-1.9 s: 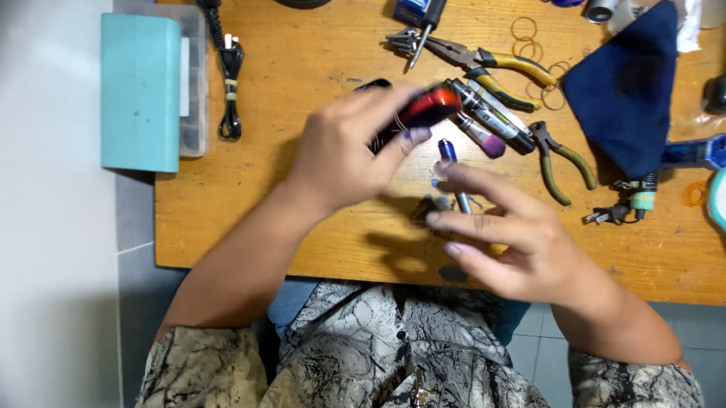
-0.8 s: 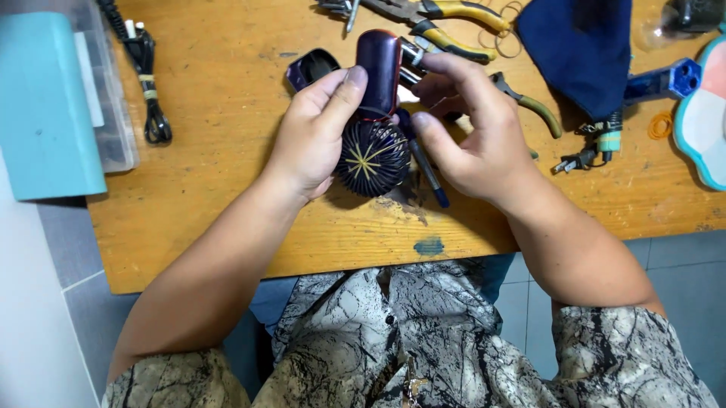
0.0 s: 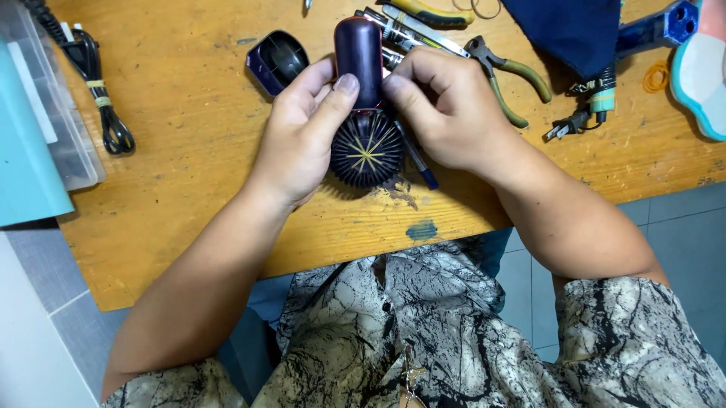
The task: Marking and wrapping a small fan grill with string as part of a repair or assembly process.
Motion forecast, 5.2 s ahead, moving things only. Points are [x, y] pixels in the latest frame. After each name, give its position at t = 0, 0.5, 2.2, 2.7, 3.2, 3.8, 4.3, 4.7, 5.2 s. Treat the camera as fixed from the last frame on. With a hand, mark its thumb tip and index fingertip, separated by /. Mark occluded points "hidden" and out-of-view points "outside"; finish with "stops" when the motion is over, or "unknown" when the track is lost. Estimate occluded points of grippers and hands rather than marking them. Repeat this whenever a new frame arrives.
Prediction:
small purple handheld fan: [363, 107] [364, 105] [364, 130] [354, 133] [327, 117] [360, 125] [371, 143] [314, 137] [330, 173]
tan rubber band: hidden hidden outside outside [428, 28] [383, 120] [381, 142] [353, 120] [360, 119]
left hand: [353, 87]/[362, 60] [356, 88]/[358, 54] [369, 111]/[388, 92] [376, 151]/[380, 110] [371, 136]/[334, 77] [382, 151]/[352, 95] [375, 162]/[356, 125] [354, 157]/[331, 79] [358, 138]/[361, 93]
right hand: [387, 84]/[396, 96] [382, 106]/[379, 100] [488, 14]/[497, 9] outside [436, 40]/[420, 67] [383, 158]/[373, 87] [380, 169]/[371, 120] [392, 145]/[402, 158] [421, 154]/[434, 179]

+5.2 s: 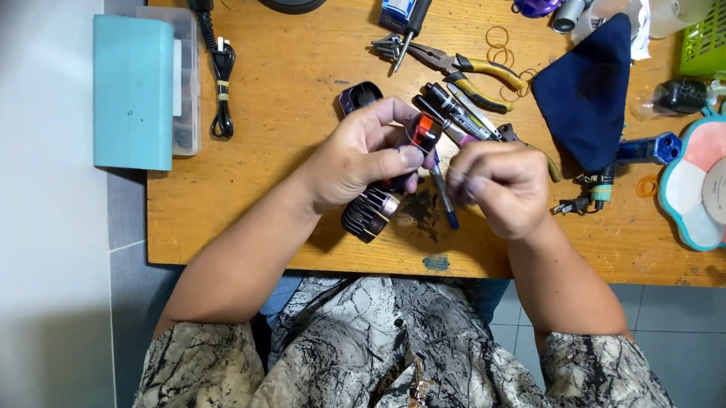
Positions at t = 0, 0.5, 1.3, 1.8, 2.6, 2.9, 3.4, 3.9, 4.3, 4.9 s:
small purple handheld fan: [391, 181] [386, 175] [393, 234] [404, 191] [395, 146] [394, 181] [388, 171] [384, 174] [384, 173] [387, 159]
tan rubber band: [422, 150] [427, 148] [430, 229] [422, 192] [423, 135] [428, 155] [424, 149] [423, 153] [419, 150] [430, 175]
left hand: [422, 160]/[428, 132] [422, 151]/[419, 126] [412, 263]/[429, 227] [408, 211]/[406, 169] [426, 150]/[415, 113] [426, 167]/[421, 137] [418, 132]/[418, 129] [417, 135]/[420, 128] [415, 142]/[415, 127] [418, 190]/[403, 137]
right hand: [463, 183]/[465, 206] [459, 180]/[456, 192] [429, 195]/[448, 222] [433, 193]/[413, 175] [440, 153]/[443, 166] [436, 220]/[433, 193] [437, 187]/[448, 193] [446, 214]/[446, 182] [456, 199]/[464, 191] [546, 135]/[506, 181]

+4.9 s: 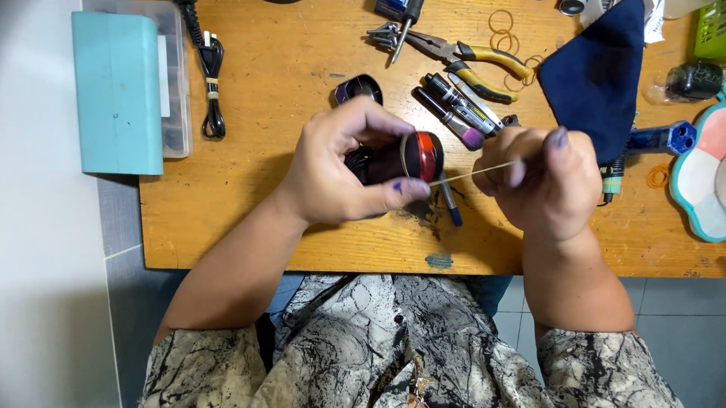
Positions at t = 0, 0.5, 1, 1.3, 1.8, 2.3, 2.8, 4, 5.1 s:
small purple handheld fan: [386, 162] [402, 166] [426, 167] [405, 169] [406, 167] [405, 155] [410, 189] [408, 182] [406, 174]
tan rubber band: [431, 177] [438, 173] [435, 164] [436, 166] [429, 158] [434, 140] [441, 166] [438, 183] [443, 173]
left hand: [420, 195]/[403, 138] [442, 195]/[406, 144] [433, 181]/[430, 145] [422, 188]/[422, 153] [420, 177]/[440, 135] [426, 163]/[426, 111] [417, 181]/[436, 133] [428, 207]/[449, 150] [440, 197]/[448, 141]
right hand: [556, 135]/[512, 182] [549, 167]/[458, 121] [438, 181]/[448, 131] [442, 176]/[433, 148] [447, 178]/[423, 170] [469, 165]/[465, 138] [529, 278]/[566, 222] [438, 207]/[476, 160] [454, 188]/[481, 167]

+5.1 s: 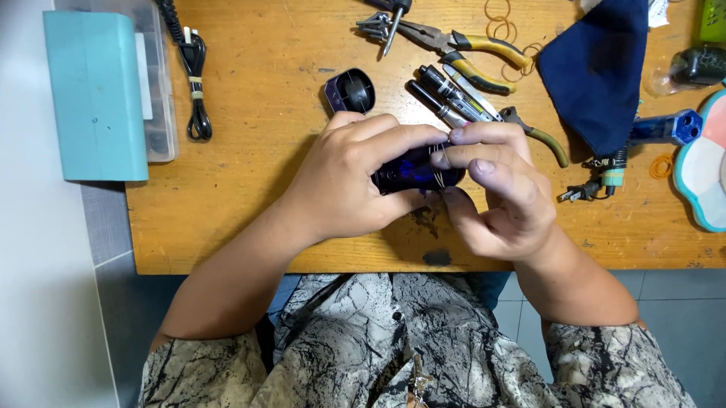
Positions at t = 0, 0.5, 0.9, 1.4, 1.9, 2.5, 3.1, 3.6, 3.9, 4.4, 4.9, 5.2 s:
small purple handheld fan: [399, 173] [401, 170] [399, 161] [402, 156] [402, 150] [406, 153] [409, 178] [412, 178] [410, 187] [401, 199] [410, 188] [401, 142]
tan rubber band: [438, 172] [436, 150] [428, 140] [428, 129] [421, 124] [423, 126] [423, 138] [431, 137] [430, 140] [428, 145] [430, 137] [423, 124]
left hand: [436, 196]/[442, 138] [429, 189]/[437, 129] [423, 179]/[430, 118] [422, 165]/[426, 116] [418, 168]/[415, 114] [434, 158]/[422, 94] [396, 121]/[440, 127] [410, 140]/[449, 129] [406, 131]/[448, 145] [401, 131]/[445, 162] [404, 114]/[449, 158] [366, 83]/[440, 123]
right hand: [450, 187]/[477, 167] [442, 182]/[462, 193] [452, 197]/[449, 198] [439, 190]/[439, 196] [429, 177]/[434, 174] [440, 167]/[462, 117] [443, 163]/[466, 131] [452, 151]/[458, 107] [460, 145]/[455, 118] [454, 162]/[448, 126] [459, 144]/[442, 116] [467, 149]/[464, 109]

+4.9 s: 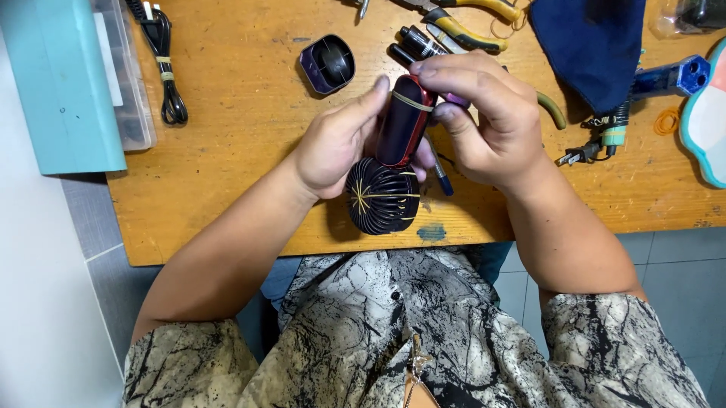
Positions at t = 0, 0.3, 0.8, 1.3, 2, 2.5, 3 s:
small purple handheld fan: [394, 159] [381, 109] [468, 37] [461, 49] [438, 83] [436, 77] [449, 47]
dark purple fan base cup: [327, 65] [327, 65] [331, 59] [336, 45] [336, 81] [336, 75] [359, 78]
tan rubber band: [412, 102] [404, 88] [391, 66] [378, 44] [362, 81] [360, 77] [367, 61]
left hand: [383, 79]/[436, 124] [337, 47]/[422, 86] [354, 66]/[310, 19] [326, 56]/outside [343, 96]/[372, 50] [344, 89]/[371, 45] [359, 54]/[373, 5]
right hand: [440, 106]/[422, 77] [451, 112]/[444, 66] [501, 90]/outside [553, 66]/outside [522, 92]/[512, 24] [519, 81]/[504, 19] [506, 58]/outside

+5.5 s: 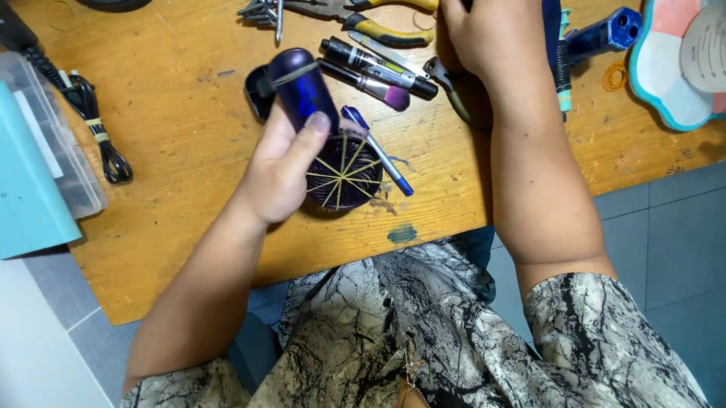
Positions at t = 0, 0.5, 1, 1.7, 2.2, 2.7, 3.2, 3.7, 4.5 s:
small purple handheld fan: [326, 130] [329, 129] [331, 131] [318, 141] [319, 142] [320, 184] [325, 183] [288, 152] [299, 156]
tan rubber band: [295, 74] [312, 75] [318, 79] [303, 79] [324, 90] [360, 163] [368, 159] [312, 95] [322, 86]
tan rubber band: hidden [402, 25] [390, 43] [373, 68] [427, 16] [351, 169] [360, 179] [328, 129] [332, 134]
navy blue cloth: [551, 28] [399, 15] [415, 11] [446, 2] stops
left hand: [325, 118]/[330, 85] [334, 122]/[343, 109] [338, 126]/[345, 115] [315, 130]/[346, 118] [327, 137]/[337, 104] [337, 207]/[330, 158] [346, 216]/[345, 148] [295, 170]/[288, 101] [289, 154]/[310, 109]

